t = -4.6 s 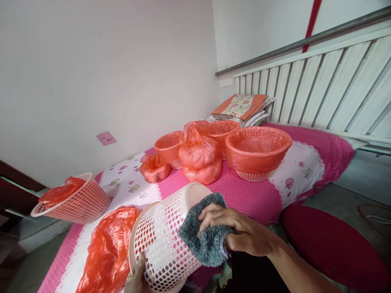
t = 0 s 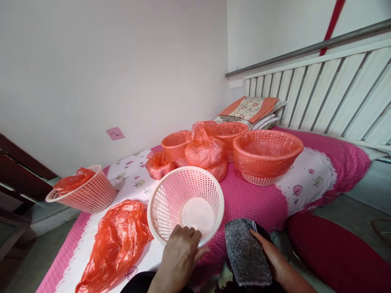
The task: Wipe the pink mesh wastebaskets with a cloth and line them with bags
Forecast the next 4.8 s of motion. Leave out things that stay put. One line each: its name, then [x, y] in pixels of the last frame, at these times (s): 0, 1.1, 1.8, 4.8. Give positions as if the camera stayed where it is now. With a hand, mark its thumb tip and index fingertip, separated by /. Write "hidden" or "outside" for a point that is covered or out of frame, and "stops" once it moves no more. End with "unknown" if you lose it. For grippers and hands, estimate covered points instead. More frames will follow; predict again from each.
pale pink mesh wastebasket: [186, 207] [185, 203] [192, 229] [213, 234]
grey cleaning cloth: hidden [246, 249] [252, 252] [236, 194]
left hand: [202, 244]/[200, 245] [165, 217]/[161, 205] [161, 224]/[159, 204] [184, 231]/[179, 211]

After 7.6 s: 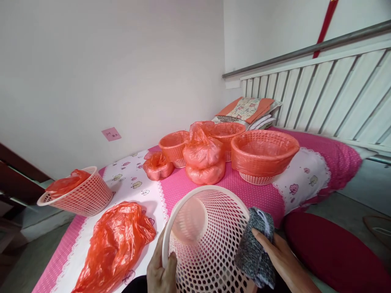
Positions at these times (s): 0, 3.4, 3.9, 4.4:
pale pink mesh wastebasket: [208, 243] hidden [183, 225] [185, 226]
grey cleaning cloth: [257, 247] hidden hidden [247, 245]

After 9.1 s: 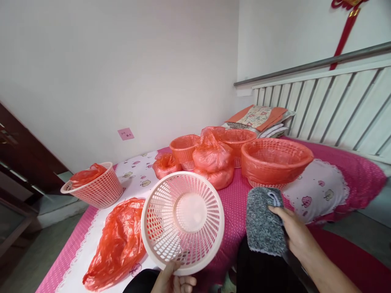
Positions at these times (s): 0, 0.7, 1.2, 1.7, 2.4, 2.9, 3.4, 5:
pale pink mesh wastebasket: [183, 222] [183, 222] [184, 226] [183, 223] [180, 227] [186, 215] [182, 205] [182, 205]
grey cleaning cloth: hidden [254, 227] [238, 219] [242, 228] [228, 209] [226, 213] stops
red plastic bag: [118, 243] [118, 243] [118, 243] [118, 243] [118, 243] [118, 243] [118, 243] [160, 284]
left hand: [183, 259]/[187, 267] [179, 256]/[177, 266] [184, 255]/[178, 263] [184, 261]/[177, 264] [170, 262]/[165, 247] [164, 232]/[164, 232] [149, 241]/[149, 235] unknown

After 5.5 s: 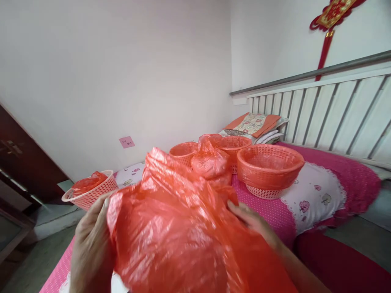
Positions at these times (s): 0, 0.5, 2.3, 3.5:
red plastic bag: [180, 233] [194, 202] [180, 210] [182, 213]

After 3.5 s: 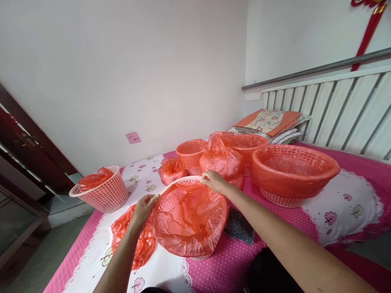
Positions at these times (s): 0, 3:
pale pink mesh wastebasket: [191, 221] [185, 229]
left hand: [158, 194]/[156, 201] [157, 226]/[156, 229]
right hand: [203, 180]/[204, 183] [216, 212]/[211, 205]

